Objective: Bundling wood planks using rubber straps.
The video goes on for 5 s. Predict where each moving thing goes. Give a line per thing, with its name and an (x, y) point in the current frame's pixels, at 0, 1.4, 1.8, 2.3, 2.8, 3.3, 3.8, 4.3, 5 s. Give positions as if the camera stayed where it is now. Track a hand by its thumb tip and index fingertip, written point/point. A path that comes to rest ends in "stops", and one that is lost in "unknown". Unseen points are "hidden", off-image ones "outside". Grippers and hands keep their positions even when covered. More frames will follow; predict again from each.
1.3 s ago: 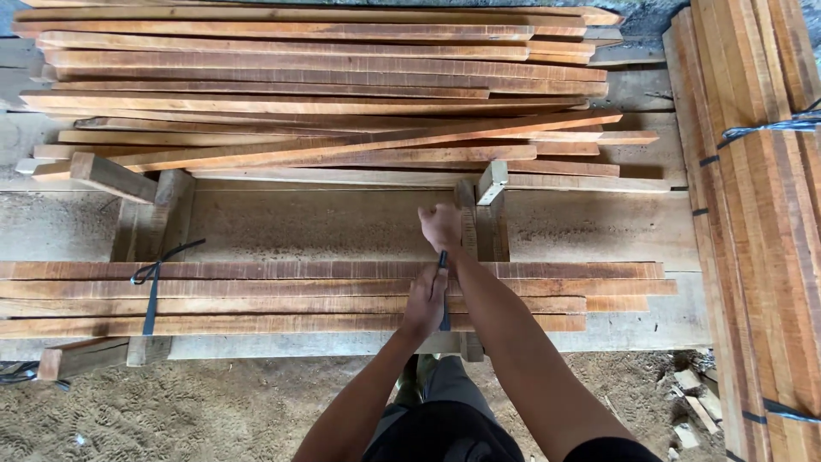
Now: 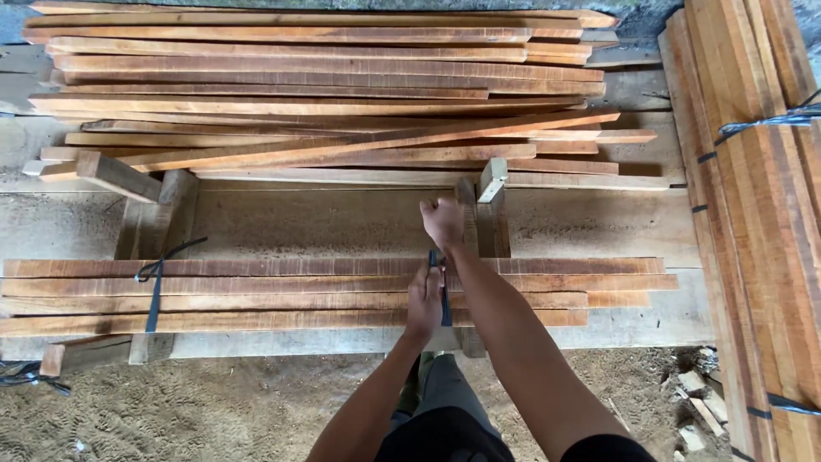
left hand: (432, 267)/(448, 268) (430, 272)/(431, 258) (438, 260)/(452, 270) (433, 262)/(447, 276) (431, 263)/(437, 254) (434, 258)/(450, 269) (442, 243)/(438, 261) (429, 232)/(434, 250) (445, 257)/(438, 282)
right hand: (427, 206)/(435, 221) (427, 204)/(434, 221) (420, 207)/(430, 222) (430, 205)/(436, 221) (423, 206)/(434, 221) (426, 208)/(435, 224) (472, 229)/(475, 238) (458, 288)/(459, 292) (454, 288)/(456, 294)

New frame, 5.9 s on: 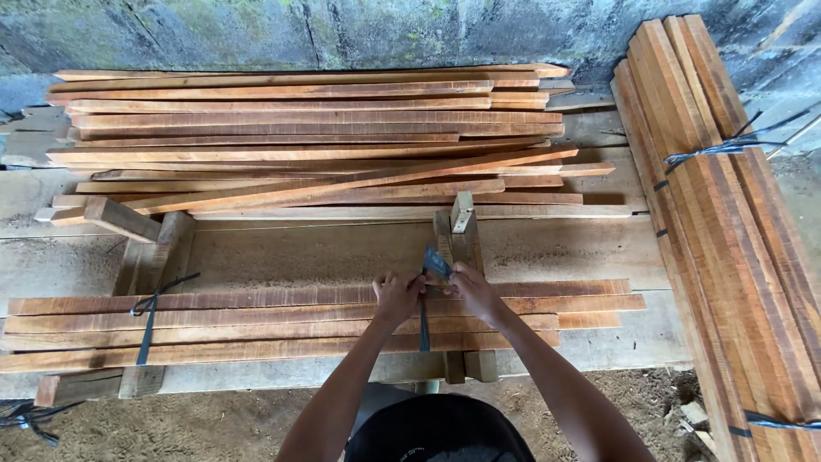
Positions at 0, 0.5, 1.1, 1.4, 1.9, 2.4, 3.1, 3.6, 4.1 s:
left hand: (422, 276)/(421, 285) (424, 280)/(418, 274) (420, 278)/(416, 282) (421, 280)/(416, 283) (420, 288)/(412, 279) (416, 281)/(396, 280) (413, 285)/(396, 283) (414, 284)/(408, 287) (423, 288)/(413, 287)
right hand: (451, 274)/(441, 276) (422, 253)/(423, 263) (424, 270)/(423, 252) (427, 291)/(419, 281) (425, 288)/(423, 284) (419, 291)/(420, 289) (419, 281)/(414, 278) stops

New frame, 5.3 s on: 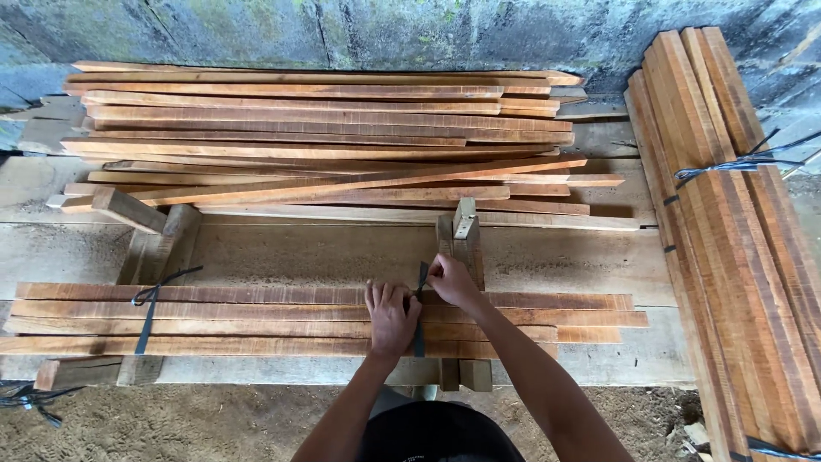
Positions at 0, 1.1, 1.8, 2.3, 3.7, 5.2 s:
bundle of wood planks: (323, 322) (323, 322) (323, 322) (328, 324) (291, 333) (309, 327)
black rubber strap: (419, 300) (419, 305) (421, 302) (412, 321) stops
left hand: (414, 298)/(408, 302) (414, 299)/(414, 306) (410, 293)/(416, 300) (403, 296)/(388, 289) (266, 345)/(271, 314) (188, 357)/(195, 312)
right hand: (430, 277)/(430, 273) (409, 263)/(423, 267) (418, 259)/(420, 253) (401, 271)/(421, 289) (352, 333)/(379, 307) (389, 369)/(391, 317)

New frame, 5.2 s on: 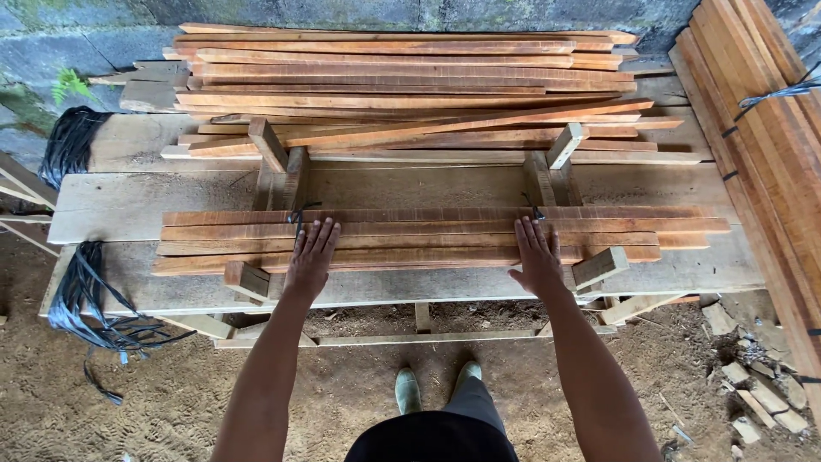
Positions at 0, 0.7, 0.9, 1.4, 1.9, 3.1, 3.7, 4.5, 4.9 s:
bundle of wood planks: (436, 239) (436, 239) (436, 239) (429, 238) (424, 213) (428, 191) (429, 189) (434, 191) (429, 187)
left hand: (321, 273)/(337, 225) (315, 263)/(335, 221) (315, 265)/(335, 221) (313, 262)/(331, 219) (302, 234)/(329, 202) (396, 205)/(397, 173) (396, 203)/(396, 170) (454, 206)/(458, 175) (456, 207)/(460, 176)
right hand: (511, 272)/(517, 221) (516, 269)/(517, 220) (521, 264)/(518, 219) (523, 260)/(515, 215) (528, 232)/(514, 198) (462, 201)/(470, 173) (463, 199)/(472, 173) (532, 200)/(526, 174) (637, 198)/(639, 177)

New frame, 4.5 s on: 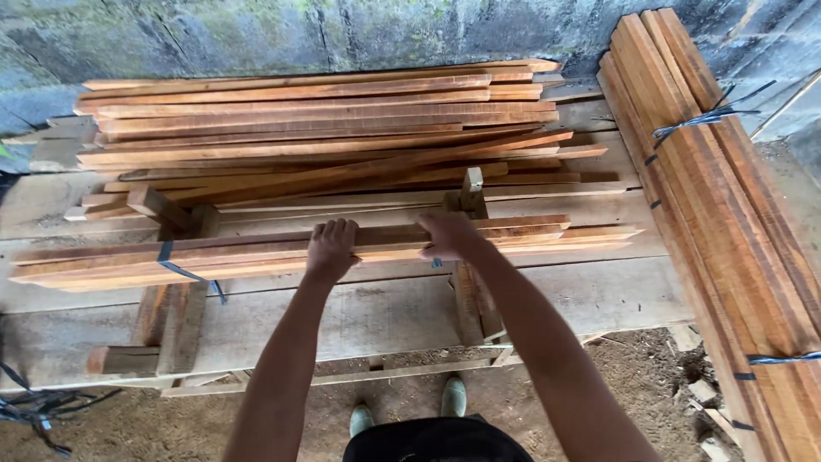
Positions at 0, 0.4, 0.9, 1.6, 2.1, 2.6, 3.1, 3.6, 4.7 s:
bundle of wood planks: (327, 250) (315, 250) (320, 248) (317, 251) (315, 253) (351, 250) (338, 255) (335, 253) (314, 254)
left hand: (352, 263)/(350, 233) (354, 264)/(351, 235) (392, 257)/(390, 228) (415, 259)/(416, 226) (411, 259)/(414, 226) (275, 271)/(267, 234) (265, 272)/(258, 237) (265, 272)/(256, 238) (206, 277)/(197, 242)
right hand: (426, 255)/(422, 226) (530, 248)/(535, 224) (530, 248)/(533, 222) (532, 250)/(525, 214) (490, 255)/(493, 221) (377, 261)/(386, 230) (370, 267)/(378, 235) (359, 267)/(376, 236) (271, 278)/(279, 237)

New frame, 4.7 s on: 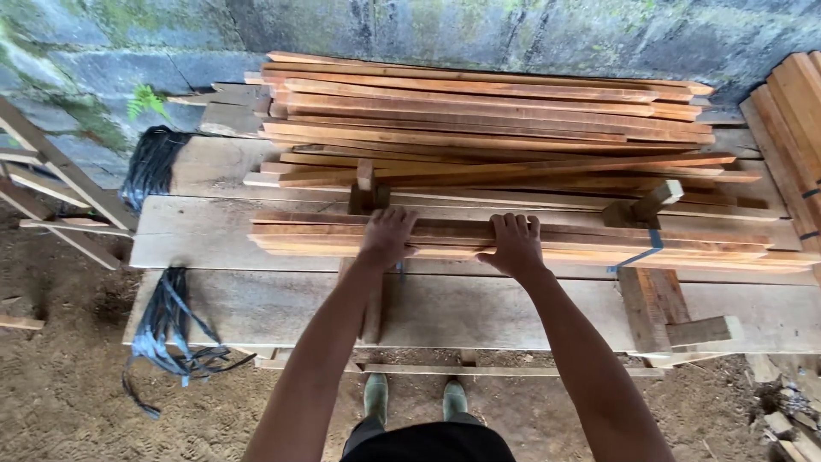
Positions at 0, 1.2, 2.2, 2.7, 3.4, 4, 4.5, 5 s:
bundle of wood planks: (526, 243) (498, 247) (509, 247) (531, 246) (529, 249) (537, 245) (538, 253) (542, 259)
left hand: (411, 251)/(415, 216) (239, 211)/(262, 206) (273, 207)/(266, 208) (302, 214)/(291, 204) (468, 262)/(454, 224) (468, 259)/(451, 226) (469, 264)/(453, 235) (473, 268)/(460, 232)
right hand: (480, 260)/(494, 222) (323, 247)/(356, 220) (336, 248)/(359, 215) (400, 255)/(402, 218) (552, 267)/(562, 235) (602, 265)/(618, 239) (603, 270)/(619, 247) (609, 274)/(616, 242)

